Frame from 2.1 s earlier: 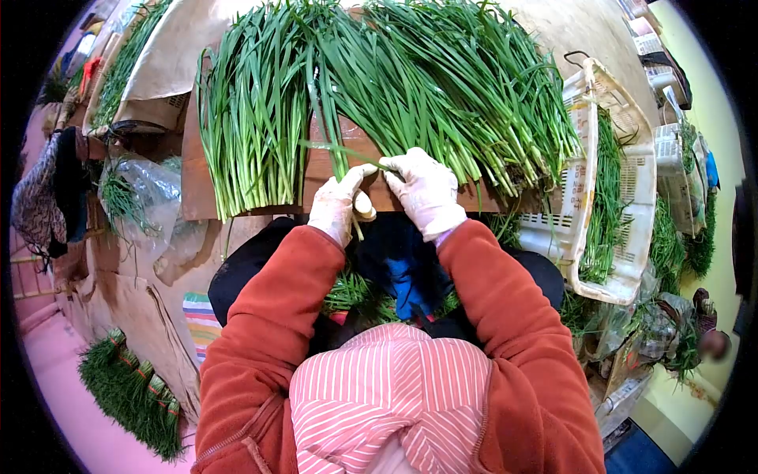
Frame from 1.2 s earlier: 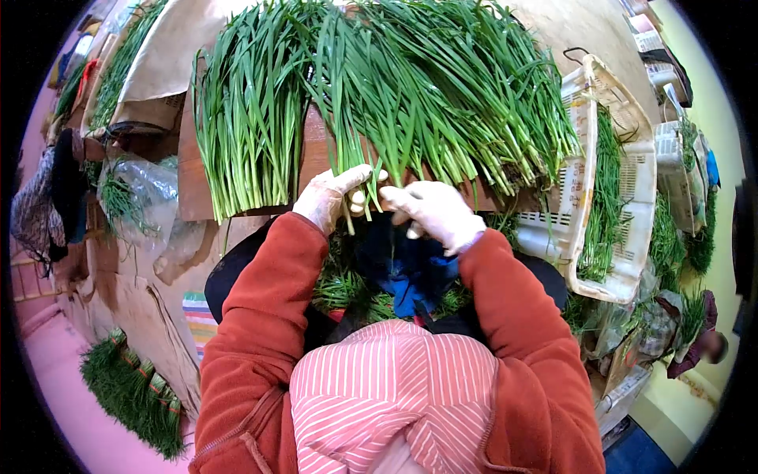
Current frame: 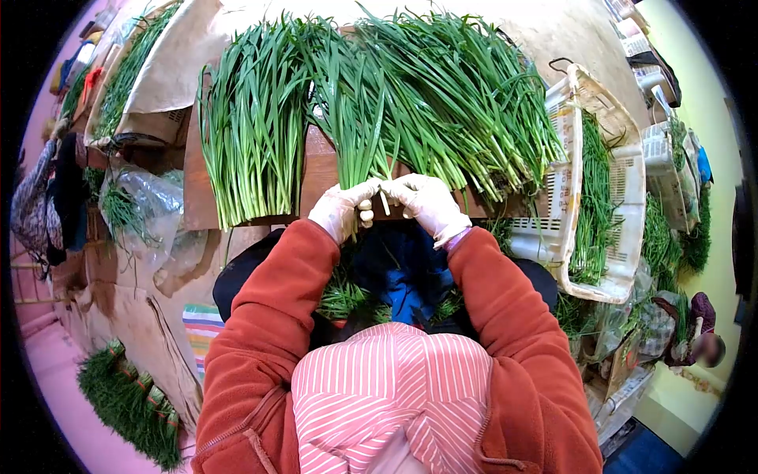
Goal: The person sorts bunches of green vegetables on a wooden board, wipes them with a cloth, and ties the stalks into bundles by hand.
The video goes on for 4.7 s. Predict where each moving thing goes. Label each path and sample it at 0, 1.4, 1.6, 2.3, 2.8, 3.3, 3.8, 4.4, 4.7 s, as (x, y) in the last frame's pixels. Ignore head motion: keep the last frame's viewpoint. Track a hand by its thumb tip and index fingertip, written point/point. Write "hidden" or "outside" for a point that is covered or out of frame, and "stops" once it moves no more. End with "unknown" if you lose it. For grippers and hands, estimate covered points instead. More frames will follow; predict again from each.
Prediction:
bunch of green chives: (356, 128) (357, 133) (340, 130) (325, 124) (337, 123) (352, 124) (374, 83) (374, 126) (335, 105)
left hand: (374, 181)/(379, 185) (377, 186)/(391, 188) (361, 177)/(377, 176) (357, 166)/(371, 165) (372, 175)/(385, 171) (380, 193)/(393, 187) (355, 189)/(353, 146) (368, 229)/(385, 224) (263, 227)/(279, 199)
right hand: (384, 188)/(386, 196) (385, 209)/(387, 226) (387, 284)/(396, 277) (381, 242)/(389, 244) (441, 182)/(456, 187) (397, 203)/(398, 198) (320, 144)/(316, 124) (342, 109)/(332, 113) (286, 80)/(286, 89)

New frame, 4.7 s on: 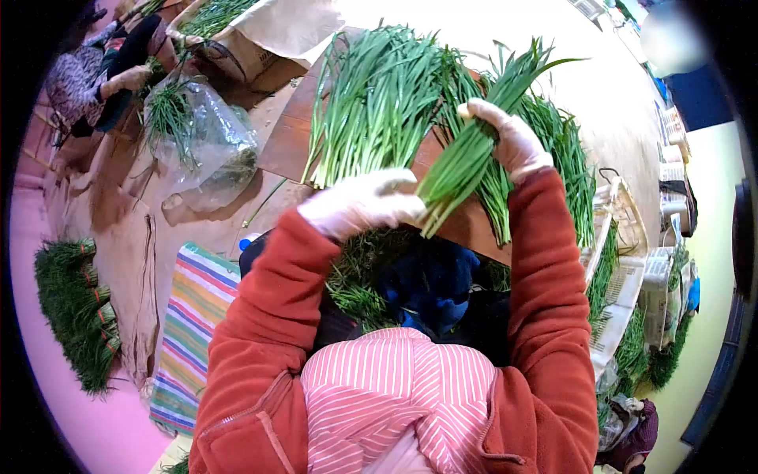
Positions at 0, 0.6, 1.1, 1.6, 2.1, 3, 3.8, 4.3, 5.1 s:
bunch of green chives: (476, 137) (370, 104) (372, 103) (372, 103) hidden hidden hidden hidden hidden
bunch of green chives: hidden hidden hidden hidden (496, 170) (455, 167) (477, 172) (467, 164) (454, 154)
left hand: (412, 200)/(415, 186) (366, 121)/(326, 100) (381, 129)/(337, 98) (358, 94)/(325, 80) (468, 201)/(465, 213) (461, 199)/(472, 210) (479, 216)/(487, 224) (472, 198)/(483, 206) (463, 194)/(466, 199)
right hand: (472, 102)/(461, 107) (348, 83)/(366, 91) (484, 124)/(494, 112) (524, 199)/(524, 193) (505, 230)/(512, 234) (483, 232)/(483, 233) (455, 242)/(466, 247) (476, 244)/(473, 253) (468, 259)/(457, 262)

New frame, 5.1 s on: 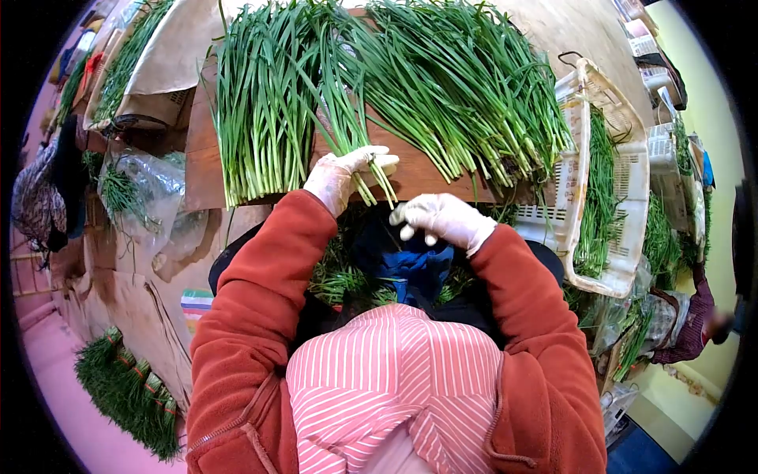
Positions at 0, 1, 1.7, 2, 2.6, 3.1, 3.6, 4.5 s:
bunch of green chives: (342, 109) (342, 106) (351, 109) (370, 112) (378, 107) (383, 108) (367, 103) (349, 86)
left hand: (369, 148)/(383, 150) (371, 154)/(386, 154) (379, 157)/(382, 164) (384, 162)/(382, 177) (386, 162)/(399, 172) (391, 160)/(401, 166) (375, 146)/(390, 152) (375, 141)/(388, 142)
right hand: (404, 218)/(397, 225) (426, 170)/(439, 171) (399, 206)/(416, 205) (392, 211)/(406, 210) (396, 206)/(406, 206) (401, 184)/(396, 192) (404, 207)/(412, 222) (442, 161)/(455, 158)

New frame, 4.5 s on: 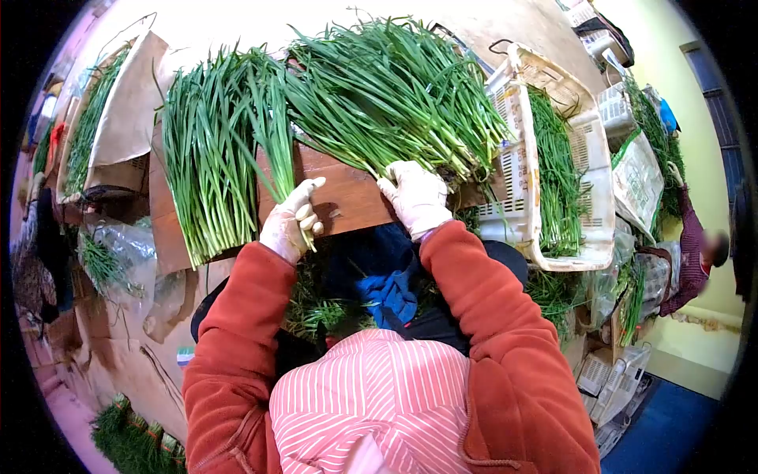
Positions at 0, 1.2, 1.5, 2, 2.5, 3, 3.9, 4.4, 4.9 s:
bunch of green chives: (274, 136) (261, 148) (288, 148) (277, 150) (272, 152) (273, 152) (255, 154) (274, 140) (271, 143)
few loose chive stalks: hidden hidden hidden (336, 148) (328, 160) stops
left hand: (307, 182)/(321, 180) (303, 181)/(317, 180) (325, 192)/(334, 197) (305, 183)/(318, 183) (297, 184)/(312, 184) (301, 186)/(315, 186) (286, 180)/(297, 185) (290, 183)/(306, 182) (295, 180)/(312, 179)
right hand: (377, 186)/(390, 179) (357, 276)/(376, 278) (326, 234)/(334, 241) (368, 207)/(384, 207) (359, 213)/(383, 207) (356, 198)/(370, 198) (398, 187)/(411, 177) (349, 204)/(364, 200) (396, 180)/(396, 168)

